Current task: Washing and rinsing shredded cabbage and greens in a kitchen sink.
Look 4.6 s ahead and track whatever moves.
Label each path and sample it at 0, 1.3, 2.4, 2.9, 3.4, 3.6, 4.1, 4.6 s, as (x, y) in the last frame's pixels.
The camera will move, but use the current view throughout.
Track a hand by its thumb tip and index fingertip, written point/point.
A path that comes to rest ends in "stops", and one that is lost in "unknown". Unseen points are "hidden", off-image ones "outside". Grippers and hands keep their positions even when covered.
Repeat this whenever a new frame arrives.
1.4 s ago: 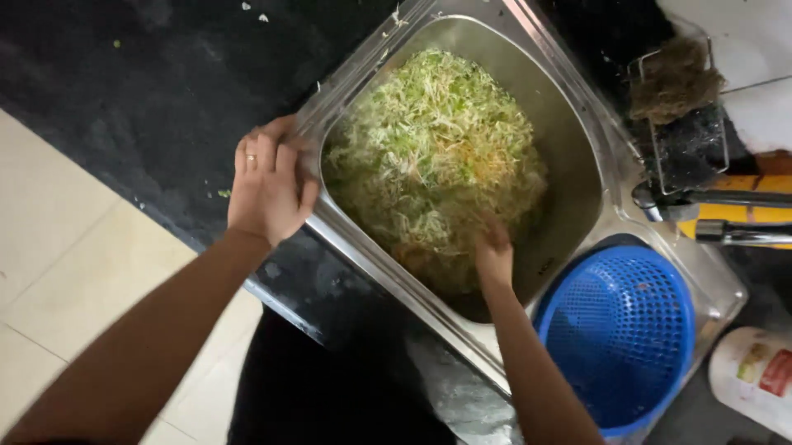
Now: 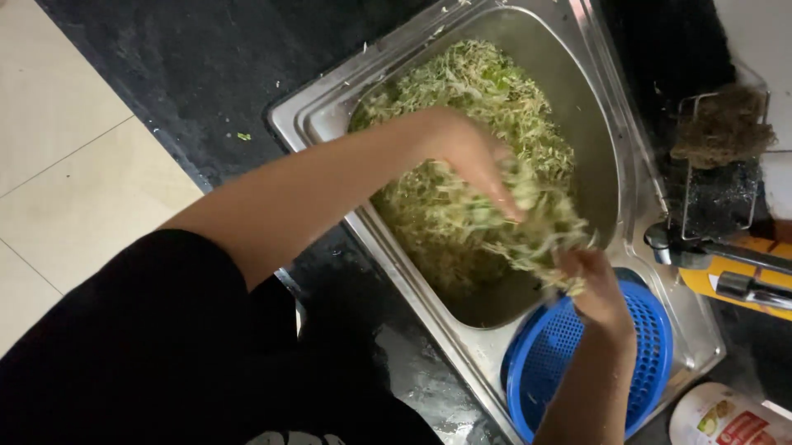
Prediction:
handful of shredded cabbage: (526, 222) (482, 243) (588, 270) (625, 400) (536, 357) stops
left hand: (523, 214)/(504, 156) (480, 203)/(464, 179) (607, 283)/(590, 215) (623, 398)/(649, 379) (597, 398)/(616, 399) (594, 402)/(605, 398) (623, 388)/(609, 377) (502, 222)/(500, 224)
right hand: (557, 253)/(549, 241) (515, 268)/(521, 243) (617, 293)/(599, 259) (654, 421)/(653, 402) (600, 396)/(603, 398) (605, 394)/(603, 391) (633, 384)/(628, 379) (570, 294)/(561, 286)

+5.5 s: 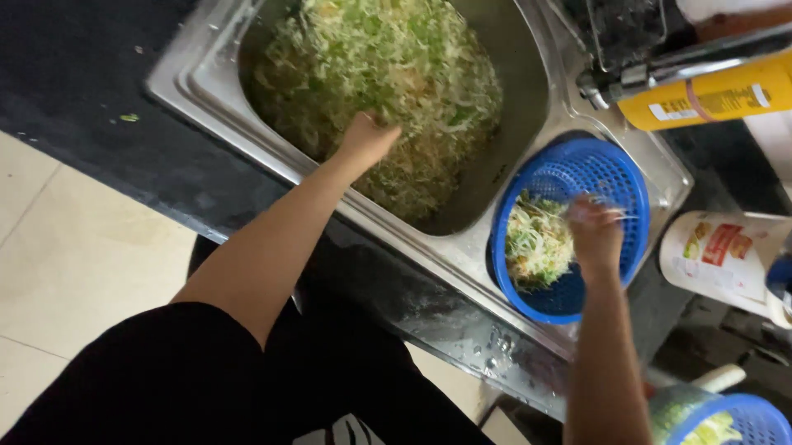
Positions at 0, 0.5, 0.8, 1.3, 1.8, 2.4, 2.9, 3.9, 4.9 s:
handful of shredded cabbage: hidden hidden hidden hidden (425, 144) (433, 142) (533, 180) (554, 215) (577, 217)
left hand: (395, 121)/(383, 119) (361, 113)/(338, 114) (344, 111)/(335, 102) (353, 129)/(352, 125) (355, 94)/(352, 107) (389, 73)/(382, 96) (534, 157)/(520, 146) (562, 266)/(571, 240) (493, 194)/(486, 190)
right hand: (575, 215)/(583, 205) (537, 181)/(536, 172) (374, 105)/(366, 92) (353, 29)/(351, 10) (402, 94)/(419, 103) (441, 112)/(426, 123) (559, 179)/(530, 160) (611, 265)/(620, 254) (533, 178)/(539, 182)

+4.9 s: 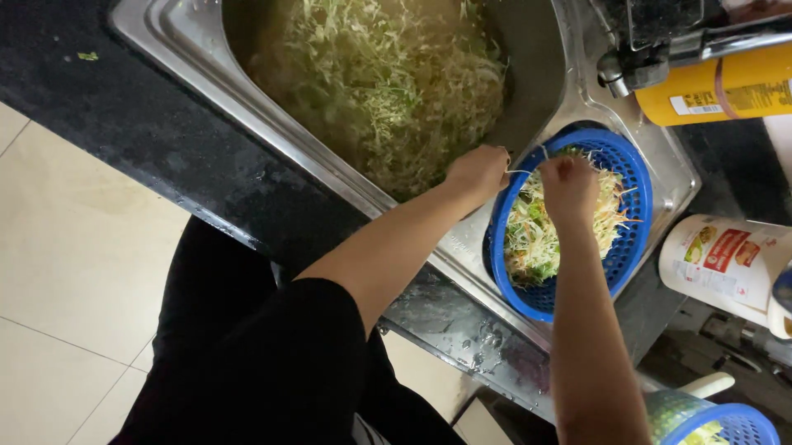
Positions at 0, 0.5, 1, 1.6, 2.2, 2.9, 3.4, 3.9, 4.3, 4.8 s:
handful of shredded cabbage: hidden hidden hidden hidden (419, 77) (421, 121) (415, 150) (490, 141) (601, 222) (563, 264)
left hand: (506, 179)/(497, 175) (452, 128)/(442, 121) (347, 85)/(312, 57) outside outside (379, 50)/(369, 43) (416, 93)/(403, 92) (533, 100)/(518, 106) (662, 229)/(661, 186) (564, 274)/(619, 255)
right hand: (549, 163)/(555, 167) (509, 186)/(515, 174) (447, 103)/(443, 95) outside outside (385, 68)/(397, 68) (419, 77)/(420, 99) (538, 97)/(504, 107) (683, 214)/(640, 192) (622, 276)/(612, 259)

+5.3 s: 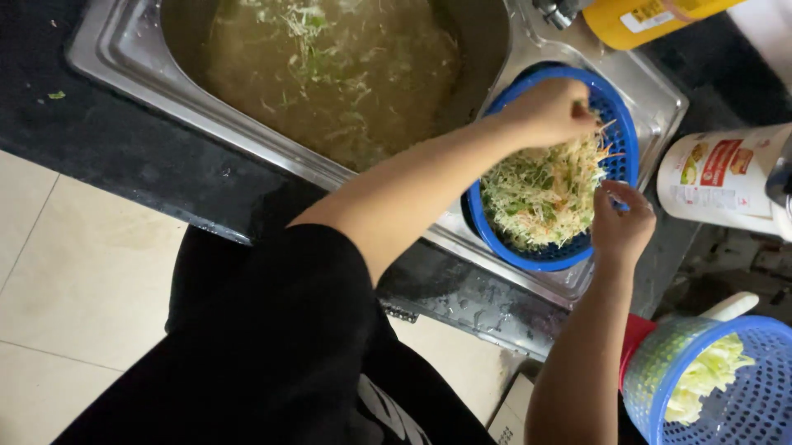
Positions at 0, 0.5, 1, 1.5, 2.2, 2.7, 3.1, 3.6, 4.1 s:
small handful of shredded cabbage: hidden hidden hidden hidden hidden (354, 85) (376, 127) (363, 168) hidden
left hand: (592, 125)/(578, 121) (387, 62)/(381, 60) (320, 65)/(318, 70) (315, 75)/(309, 64) (238, 12)/outside (287, 46)/(282, 42) (328, 60)/(325, 64) (365, 129)/(359, 140) (394, 126)/(357, 80)
right hand: (598, 191)/(603, 183) (495, 136)/(501, 131) (486, 123)/(494, 129) (363, 80)/(366, 58) outside (305, 63)/(312, 59) (359, 121)/(368, 117) (355, 133)/(360, 145) (406, 122)/(368, 79)

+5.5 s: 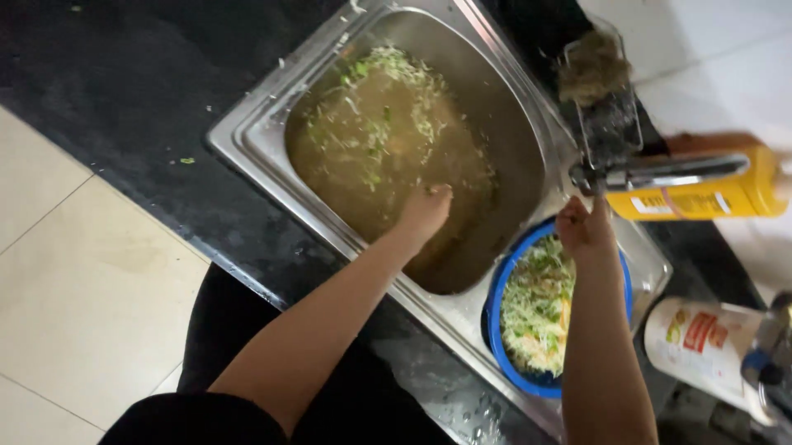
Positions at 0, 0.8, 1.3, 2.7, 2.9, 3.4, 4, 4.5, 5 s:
chrome faucet handle: (582, 180) (578, 171) (578, 171) (553, 155) (550, 161) (622, 166) (622, 166) hidden hidden
left hand: (447, 187)/(441, 198) (489, 153)/(478, 130) (447, 144)/(418, 123) (436, 135)/(455, 136) (458, 196)/(463, 165) (456, 200)/(455, 196) (435, 267)/(430, 240) outside outside
right hand: (597, 192)/(577, 199) (569, 199)/(555, 200) (423, 186)/(411, 144) (568, 178)/(571, 170) (568, 175)/(572, 168) (570, 180)/(558, 185) (439, 244)/(470, 215) (382, 270)/(382, 256) outside

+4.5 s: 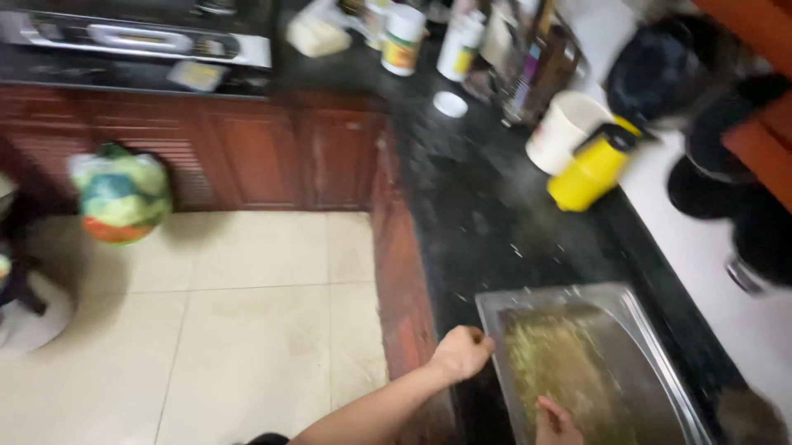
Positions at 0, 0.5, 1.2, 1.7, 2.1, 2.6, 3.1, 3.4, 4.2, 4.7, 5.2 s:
green plastic colander: hidden outside outside outside outside outside outside outside (201, 293) (222, 386) (398, 429)
left hand: (489, 341)/(487, 345) (190, 339)/(209, 333) outside outside outside outside outside outside (11, 242)/(27, 225) (189, 314)/(224, 296) (393, 348)/(402, 344)
right hand: (537, 405)/(539, 398) (409, 288)/(405, 279) (176, 202)/(173, 201) (40, 163)/(43, 163) outside outside outside outside (125, 288)/(133, 296) (158, 435)/(159, 436) outside

